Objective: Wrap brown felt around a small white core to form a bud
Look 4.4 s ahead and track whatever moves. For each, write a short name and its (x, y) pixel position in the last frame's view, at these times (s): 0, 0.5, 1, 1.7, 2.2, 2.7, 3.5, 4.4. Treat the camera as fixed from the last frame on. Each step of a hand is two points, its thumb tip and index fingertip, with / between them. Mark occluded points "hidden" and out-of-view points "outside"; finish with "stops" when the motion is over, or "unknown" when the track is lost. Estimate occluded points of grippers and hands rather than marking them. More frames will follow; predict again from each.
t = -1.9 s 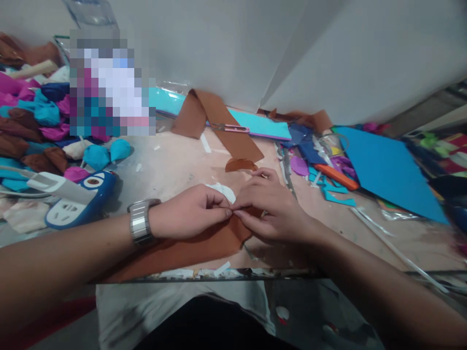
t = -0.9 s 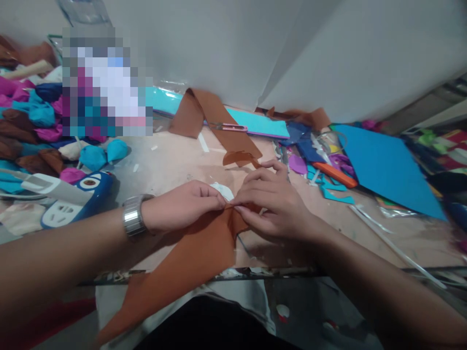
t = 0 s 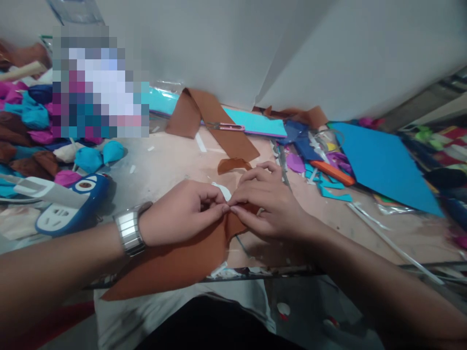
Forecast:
left hand: (231, 207)/(222, 219) (227, 209)/(217, 216) (227, 207)/(219, 211) (226, 216)/(221, 221) (230, 216)/(221, 223) (226, 214)/(218, 224) (228, 215)/(215, 226) (226, 210)/(218, 222)

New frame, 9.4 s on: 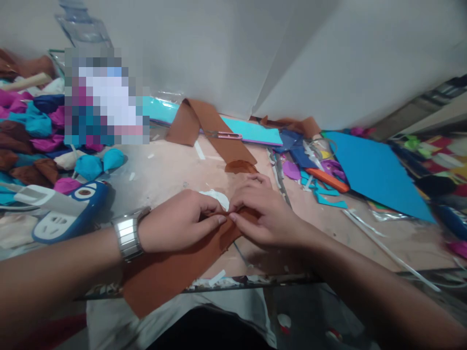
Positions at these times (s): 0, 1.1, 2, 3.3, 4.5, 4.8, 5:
brown felt strip: (204, 251) (203, 244) (201, 246) (214, 238) (209, 243) stops
left hand: (229, 218)/(217, 231) (209, 206)/(226, 221) (229, 211)/(218, 224) (221, 215)/(212, 221) (226, 213)/(217, 223) stops

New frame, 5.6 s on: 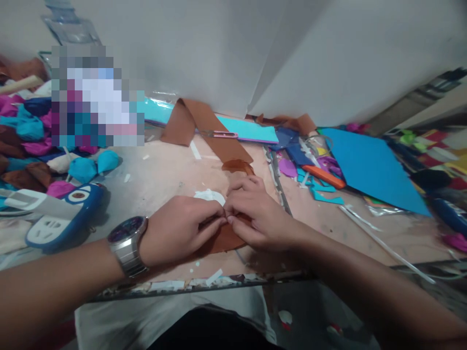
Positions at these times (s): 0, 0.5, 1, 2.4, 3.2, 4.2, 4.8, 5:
brown felt strip: (217, 241) (209, 244) (208, 240) (201, 255) (201, 249) (204, 246) stops
left hand: (222, 220)/(215, 227) (218, 216)/(216, 224) (206, 213)/(209, 225) (223, 226)/(212, 234) (214, 219)/(216, 231) (217, 216)/(212, 227) (208, 216)/(212, 225) (204, 218)/(212, 227)
right hand: (233, 215)/(231, 221) (234, 212)/(233, 215) (236, 210)/(235, 212) (225, 218)/(225, 223) (226, 215)/(228, 216) (226, 214)/(228, 216) (225, 210)/(221, 211) (227, 210)/(220, 214)

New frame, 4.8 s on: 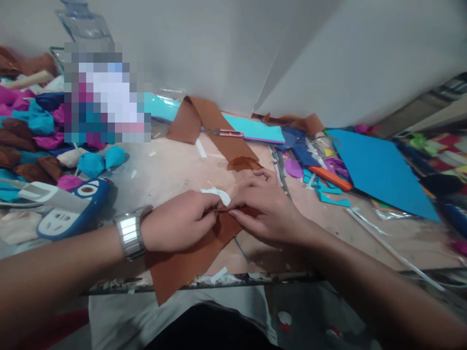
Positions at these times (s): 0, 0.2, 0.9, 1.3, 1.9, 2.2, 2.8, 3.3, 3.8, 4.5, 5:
brown felt strip: (208, 243) (207, 242) (206, 242) (206, 242) (204, 242) (206, 241) (205, 242) (206, 243) (210, 238) (213, 235) (219, 233)
left hand: (215, 214)/(219, 223) (211, 216)/(218, 225) (227, 209)/(217, 225) (229, 209)/(216, 223) (228, 209)/(220, 219) (228, 208)/(220, 219) (230, 212)/(222, 221) (225, 209)/(223, 217) (224, 211)/(215, 217) stops

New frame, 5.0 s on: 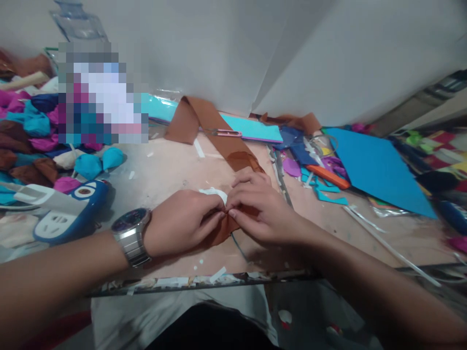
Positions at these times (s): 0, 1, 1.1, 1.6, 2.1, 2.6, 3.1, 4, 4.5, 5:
brown felt strip: (217, 233) (207, 239) (207, 239) (221, 230) (224, 233) (215, 241) (213, 241) (213, 243) (211, 245) (207, 250)
left hand: (223, 214)/(218, 220) (234, 204)/(222, 218) (235, 206)/(225, 217) (224, 212)/(219, 215) (227, 216)/(219, 222) (228, 218)/(212, 232) (227, 218)/(208, 230) (225, 221)/(216, 231) (228, 219)/(209, 233) (225, 224)/(211, 233)

